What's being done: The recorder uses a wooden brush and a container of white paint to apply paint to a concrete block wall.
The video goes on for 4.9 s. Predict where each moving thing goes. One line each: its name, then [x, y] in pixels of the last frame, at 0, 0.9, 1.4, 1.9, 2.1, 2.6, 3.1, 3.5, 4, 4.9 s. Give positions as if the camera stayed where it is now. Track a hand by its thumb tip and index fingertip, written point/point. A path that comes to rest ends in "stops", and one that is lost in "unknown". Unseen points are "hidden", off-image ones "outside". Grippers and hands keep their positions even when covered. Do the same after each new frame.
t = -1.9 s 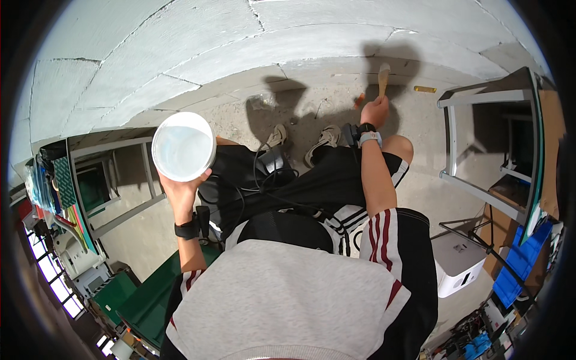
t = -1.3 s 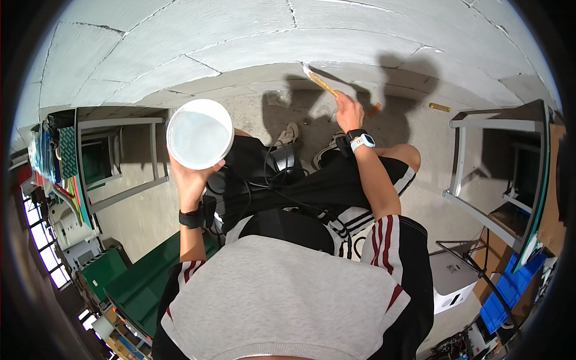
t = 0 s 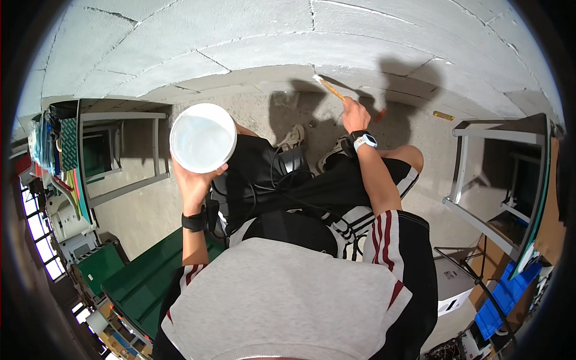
white plastic paint tub: [203, 138] [281, 115] [270, 132] [252, 148] [255, 153] [239, 168] [263, 153] [277, 144] [292, 134] [295, 138]
wooden paint brush: [331, 89] [437, 120] [365, 173] [264, 173] [258, 166] [240, 180] [268, 176] [287, 158] [295, 153] [304, 146]
left hand: [227, 166]/[188, 137] [291, 157]/[255, 92] [288, 169]/[235, 101] [271, 175]/[202, 117] [274, 179]/[207, 122] [260, 191]/[190, 137] [273, 176]/[222, 120] unknown
right hand: [346, 103]/[346, 99] [461, 163]/[459, 147] [419, 213]/[404, 188] [284, 190]/[286, 172] [268, 182]/[277, 163] [248, 199]/[264, 177] [283, 182]/[283, 172] [304, 158]/[303, 152] [311, 157]/[305, 153] [325, 150]/[319, 144]

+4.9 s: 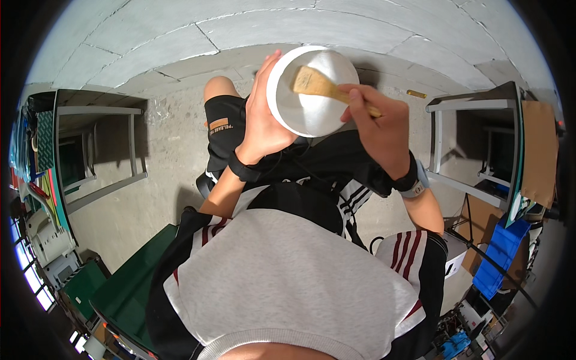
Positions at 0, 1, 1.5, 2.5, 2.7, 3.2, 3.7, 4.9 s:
white plastic paint tub: [313, 91] [264, 77] [268, 77] [268, 80] [270, 81] [275, 83] hidden [273, 86]
wooden paint brush: [331, 90] [355, 61] [358, 61] [361, 71] [369, 62] [369, 63] [371, 66] [362, 71]
left hand: [314, 119]/[284, 60] [280, 107]/[243, 64] [279, 107]/[246, 63] [280, 114]/[248, 65] [281, 117]/[251, 66] [284, 118]/[257, 67] unknown
right hand: [353, 91]/[343, 89] [367, 74]/[362, 65] [366, 75]/[366, 67] [376, 81]/[374, 77] [378, 74]/[377, 70] [378, 74]/[376, 73] [379, 76]/[376, 74] [370, 81]/[367, 83]

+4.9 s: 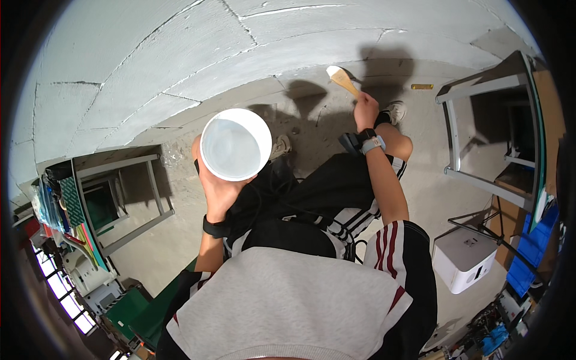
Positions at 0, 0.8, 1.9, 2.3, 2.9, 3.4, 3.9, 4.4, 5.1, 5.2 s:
white plastic paint tub: [236, 145] [218, 152] [225, 148] [229, 148] [232, 147] [229, 149] [233, 148] [230, 149] [227, 151] [225, 152]
wooden paint brush: [347, 84] [330, 90] [348, 83] [325, 86] [321, 81] [347, 78] [339, 82] [356, 76] [334, 82] [354, 78]
left hand: [255, 173]/[212, 136] [237, 173]/[194, 142] [246, 173]/[204, 136] [247, 173]/[207, 138] [249, 173]/[209, 137] [246, 173]/[206, 140] [250, 173]/[209, 138] [248, 176]/[207, 138] [248, 174]/[205, 138] [248, 178]/[200, 139]
right hand: [357, 93]/[356, 96] [345, 100]/[341, 101] [359, 93]/[357, 93] [338, 93]/[335, 93] [333, 86]/[326, 90] [362, 84]/[357, 88] [351, 87]/[349, 89] [374, 84]/[367, 83] [349, 86]/[343, 86] [370, 85]/[363, 83]

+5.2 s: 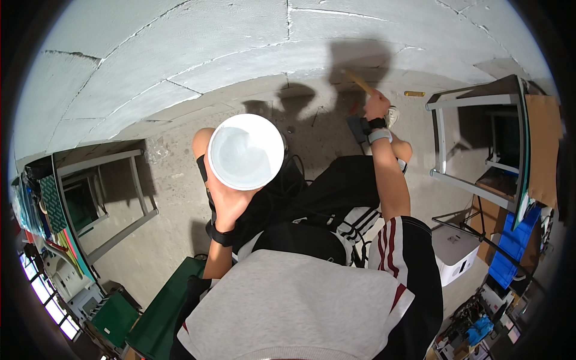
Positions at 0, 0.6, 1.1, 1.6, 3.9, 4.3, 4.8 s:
white plastic paint tub: [246, 152] [237, 152] [248, 152] [260, 165] [322, 117] [316, 110] [295, 110]
wooden paint brush: [360, 83] [312, 88] [310, 161] [292, 159] [349, 130] [359, 116] [387, 91]
left hand: [270, 181]/[218, 136] [263, 181]/[209, 142] [261, 172]/[206, 137] [267, 179]/[219, 149] [326, 142]/[307, 96] [323, 138]/[300, 93] [306, 137]/[275, 98]
right hand: [375, 91]/[368, 89] [342, 95]/[331, 92] [356, 166]/[343, 156] [315, 157]/[308, 149] [382, 132]/[369, 132] [390, 127]/[376, 124] [396, 110]/[389, 105]

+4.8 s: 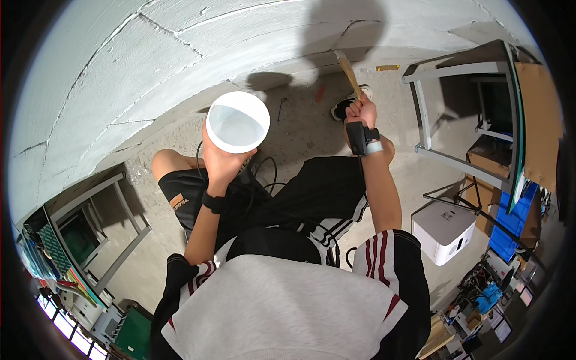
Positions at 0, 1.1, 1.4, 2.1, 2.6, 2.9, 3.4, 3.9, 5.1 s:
white plastic paint tub: [238, 122] [234, 128] [235, 130] [237, 132] [241, 132] [237, 133] [240, 133] [242, 134] hidden
wooden paint brush: [349, 74] [341, 76] [311, 79] [325, 75] [318, 77] [361, 72] [363, 71] [332, 75] [340, 75]
left hand: [255, 149]/[214, 115] [251, 156]/[210, 121] [252, 156]/[211, 122] [253, 158]/[214, 124] stops
right hand: [362, 93]/[354, 88] [350, 93]/[344, 87] [332, 93]/[325, 89] [342, 87]/[334, 82] [338, 89]/[331, 86] [363, 87]/[359, 82] [369, 89]/[363, 82] [343, 89]/[337, 83] [353, 90]/[348, 85]

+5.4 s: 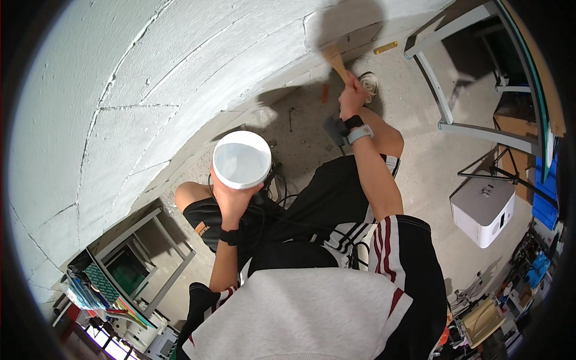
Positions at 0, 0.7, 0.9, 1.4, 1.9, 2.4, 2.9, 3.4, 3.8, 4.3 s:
wooden paint brush: [337, 64] [353, 59] [348, 59] [355, 59] [347, 68] [316, 78] [284, 97] [321, 74] [349, 60] [336, 59]
right hand: [353, 76]/[347, 70] [365, 73]/[360, 70] [357, 76]/[351, 72] [366, 76]/[361, 69] [359, 84]/[353, 76] [338, 88]/[329, 82] [306, 97]/[300, 96] [343, 77]/[333, 76] [358, 71]/[353, 67] [343, 74]/[341, 66]

